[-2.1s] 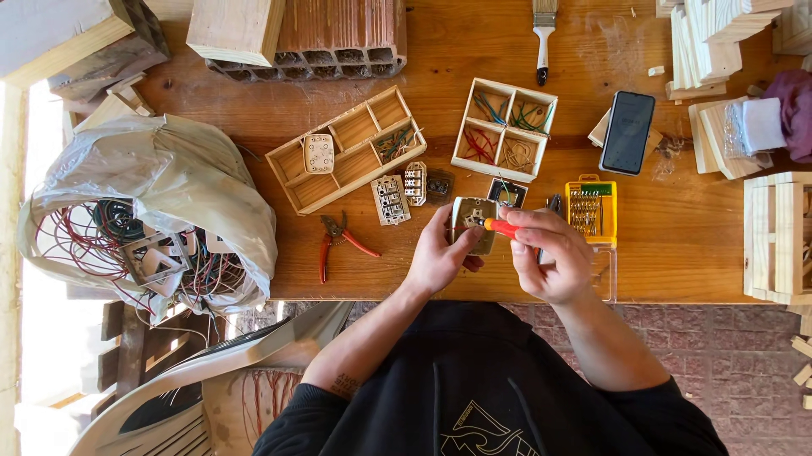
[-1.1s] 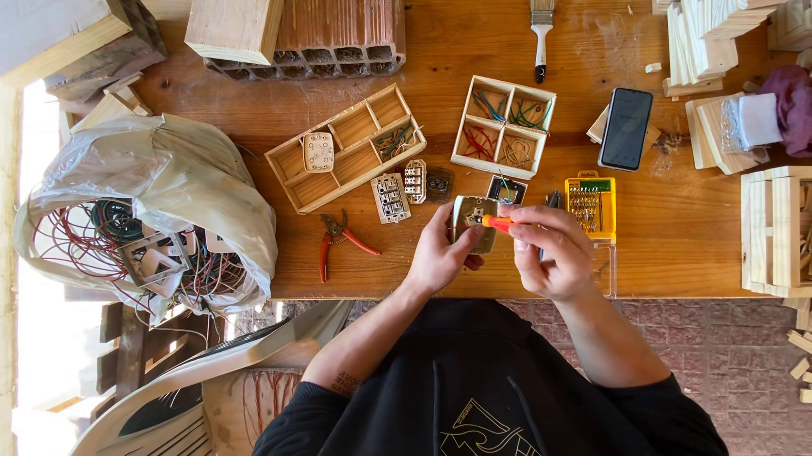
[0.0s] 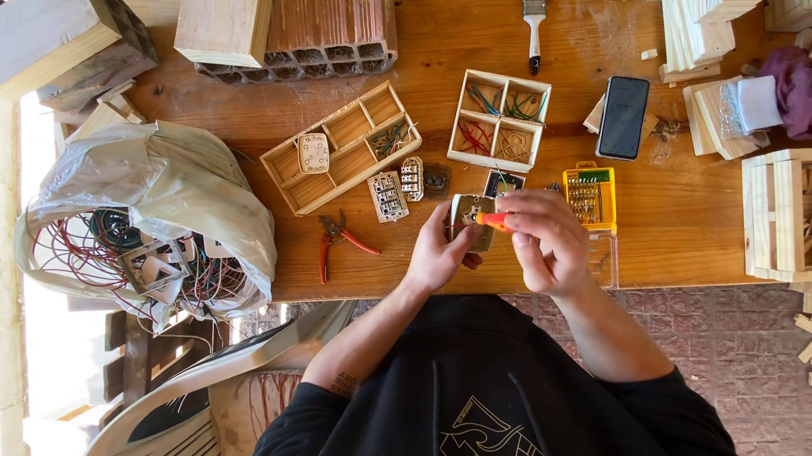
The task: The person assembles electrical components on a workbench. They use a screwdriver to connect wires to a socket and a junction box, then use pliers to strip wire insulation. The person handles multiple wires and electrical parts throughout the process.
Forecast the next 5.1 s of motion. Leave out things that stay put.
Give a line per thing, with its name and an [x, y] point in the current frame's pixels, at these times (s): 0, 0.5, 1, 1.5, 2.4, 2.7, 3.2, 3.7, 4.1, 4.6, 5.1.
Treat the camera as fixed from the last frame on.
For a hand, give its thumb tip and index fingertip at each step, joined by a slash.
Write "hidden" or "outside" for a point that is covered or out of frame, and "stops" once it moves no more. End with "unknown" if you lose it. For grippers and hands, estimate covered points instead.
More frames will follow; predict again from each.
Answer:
beige square electrical socket: [471, 222] [478, 218] [481, 210] [489, 212] [488, 220] [496, 217] [499, 221] [511, 190] [552, 153] [549, 89] [510, 53]
red-handled screwdriver: [494, 220] [514, 215] [505, 222] [504, 220] [509, 224] [510, 221] [513, 219] [470, 219] [463, 234] [458, 213] [458, 213]
left hand: [479, 225]/[469, 205] [477, 223]/[469, 205] [479, 222]/[469, 204] [481, 224]/[471, 205] [482, 225]/[472, 206] [481, 225]/[471, 208] [481, 225]/[471, 206] [448, 215]/[440, 204] [458, 217]/[448, 203] [464, 205]/[458, 192] [457, 193]/[451, 185]
right hand: [516, 232]/[504, 225] [528, 227]/[527, 217] [511, 237]/[513, 231] [518, 231]/[509, 229] [524, 237]/[511, 232] [522, 232]/[513, 225] [518, 229]/[522, 223] [467, 230]/[477, 225] [456, 232]/[463, 234] [490, 212]/[495, 217] [517, 121]/[516, 126]

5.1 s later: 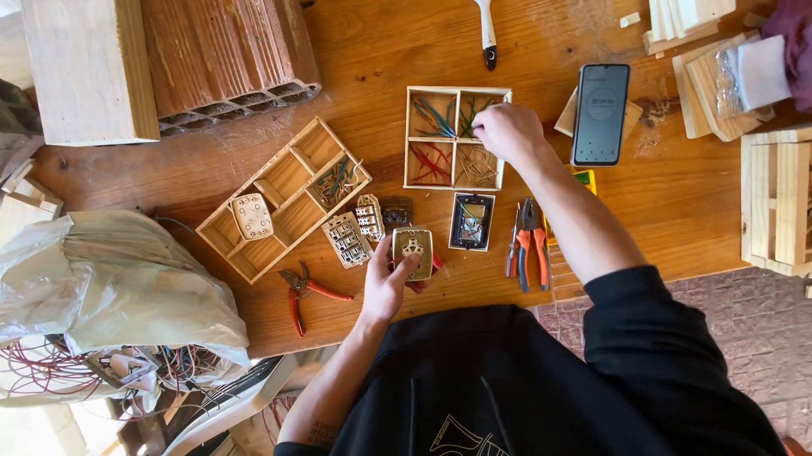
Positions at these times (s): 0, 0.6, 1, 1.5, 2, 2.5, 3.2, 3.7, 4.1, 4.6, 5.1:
beige square electrical socket: [412, 253] [385, 288] outside hidden [368, 435] [364, 446] stops
short green wire: hidden [479, 115] [483, 206] [463, 362] [452, 339] [464, 323] [458, 338] [458, 335] [463, 336] [469, 315] [474, 287]
left hand: [416, 255]/[410, 237] [417, 262]/[411, 240] [428, 301]/[419, 268] [427, 353]/[407, 312] [410, 282]/[390, 264] [407, 290]/[382, 272] [443, 362]/[450, 361] [443, 357]/[449, 363] [442, 363]/[448, 369] [434, 342]/[439, 337] [405, 291]/[386, 277]
right hand: [479, 129]/[479, 134] [486, 119]/[483, 113] [484, 216]/[470, 202] [457, 359]/[464, 368] [446, 342]/[457, 340] [454, 324]/[462, 320] [447, 344]/[451, 341] [449, 338]/[448, 327] [445, 343]/[446, 329] [437, 317]/[463, 314] [460, 293]/[462, 285]

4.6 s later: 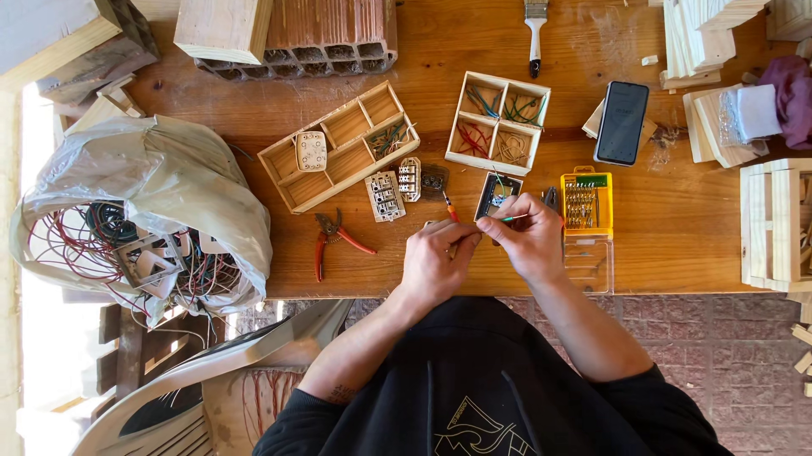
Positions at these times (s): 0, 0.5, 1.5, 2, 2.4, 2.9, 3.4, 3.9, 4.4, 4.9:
beige square electrical socket: [431, 225] [431, 225] [460, 236] [460, 228] [457, 226] [458, 224] [461, 231] [462, 233] [463, 239] [453, 231]
short green wire: [510, 218] [515, 202] [484, 235] [498, 246] [498, 254] [483, 223] [471, 213] [476, 213] [490, 201] [459, 210]
left hand: [475, 236]/[479, 234] [433, 243]/[415, 234] [469, 262]/[439, 228] [472, 251]/[437, 226] [473, 246]/[438, 226] [473, 248]/[440, 224] [470, 247]/[447, 222] [468, 248]/[449, 220] [470, 253]/[458, 222] [463, 243]/[447, 213]
right hand: [479, 221]/[502, 225] [502, 206]/[504, 201] [491, 233]/[485, 230] [488, 229]/[482, 229] [482, 231]/[480, 233] [482, 217]/[479, 212] [473, 207]/[474, 205] [476, 211]/[478, 208] [478, 227]/[471, 221] [473, 219]/[473, 211]

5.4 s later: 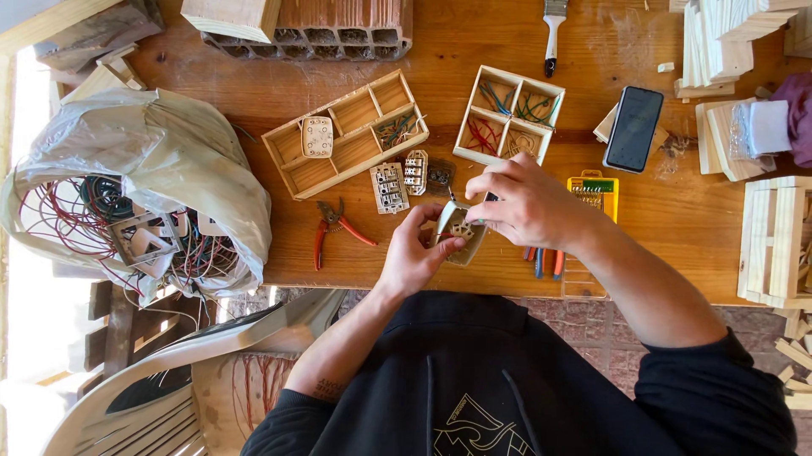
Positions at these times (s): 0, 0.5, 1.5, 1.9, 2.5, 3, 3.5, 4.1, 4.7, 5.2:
beige square electrical socket: [459, 232] [451, 223] [448, 223] [445, 224] [450, 228] [453, 227] [436, 220] [445, 223] [456, 220] [457, 217]
red-handled screwdriver: [452, 195] [452, 195] [452, 195] [452, 195] [452, 195] [452, 195] [452, 195] [481, 207] [483, 237] [472, 248]
short green wire: [477, 214] [486, 221] hidden hidden hidden [460, 204] [451, 191] [455, 196] [466, 196] [467, 192]
left hand: [464, 242]/[446, 213] [459, 235]/[434, 205] [459, 234]/[431, 201] [457, 235]/[431, 202] [459, 235]/[436, 208] [461, 237]/[441, 206] [440, 223]/[426, 192] [447, 234]/[437, 195] [459, 230]/[450, 192] [461, 228]/[452, 188]
right hand: [472, 223]/[472, 215] [485, 215]/[459, 214] [484, 218]/[471, 215] [479, 217]/[468, 213] [478, 215]/[475, 217] [473, 215]/[471, 215] [479, 188]/[483, 184] [482, 214]/[484, 206] [496, 224]/[494, 215] [494, 231]/[492, 220]

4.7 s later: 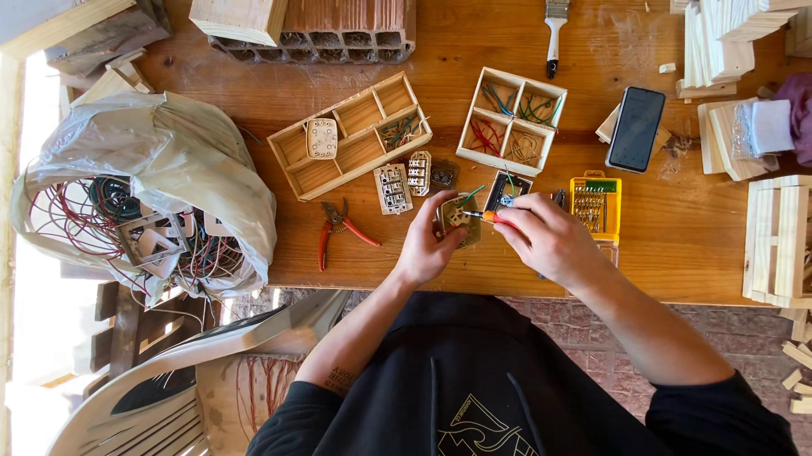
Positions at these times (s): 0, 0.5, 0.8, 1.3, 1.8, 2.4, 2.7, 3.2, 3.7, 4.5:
red-handled screwdriver: [491, 217] [478, 228] [460, 229] [485, 235] [479, 232] [475, 224] [476, 228] [468, 227] [464, 226] [445, 236]
short green wire: [469, 196] [471, 192] [474, 194] [485, 192] [486, 194] [487, 191] [484, 191] [482, 189] [489, 194] [489, 197]
right hand: [499, 223]/[497, 214] [498, 230]/[496, 219] [500, 233]/[495, 222] [487, 235]/[505, 230] [494, 236]/[503, 221] [488, 236]/[507, 218] [490, 237]/[510, 221] [500, 236]/[517, 224] [497, 223]/[520, 227] [492, 224]/[514, 221]

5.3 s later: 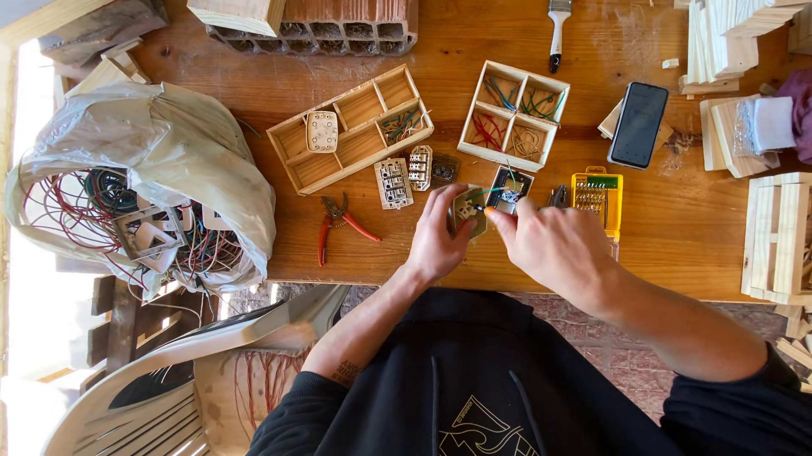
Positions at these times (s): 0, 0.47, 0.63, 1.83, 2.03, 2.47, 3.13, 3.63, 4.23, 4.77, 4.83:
beige square electrical socket: [467, 212] [465, 212] [464, 212] [458, 206] [459, 211] [461, 193] [477, 194] [479, 203] [478, 207] stops
red-handled screwdriver: [488, 212] [497, 221] [498, 221] hidden hidden [530, 209] [510, 211] [515, 220] [512, 231] [503, 220] [507, 223]
short green wire: [492, 190] [486, 194] [484, 195] [467, 186] [469, 192] [476, 177] [502, 181] [504, 186] [503, 189] stops
left hand: [470, 222]/[462, 183] [470, 225]/[464, 186] [468, 224]/[465, 188] [450, 221]/[457, 174] [451, 221]/[459, 179] [455, 208]/[452, 165] [472, 208]/[471, 166] [472, 215]/[471, 171] [470, 219]/[467, 176] [473, 225]/[476, 180] [473, 227]/[475, 181]
right hand: [494, 216]/[522, 223] [497, 230]/[516, 230] [496, 224]/[517, 239] [459, 234]/[464, 220] [458, 227]/[459, 223] [521, 210]/[521, 205] [507, 211]/[512, 209] [512, 224]/[517, 218] [510, 232]/[514, 231] [511, 223]/[508, 210] [508, 225]/[509, 216]

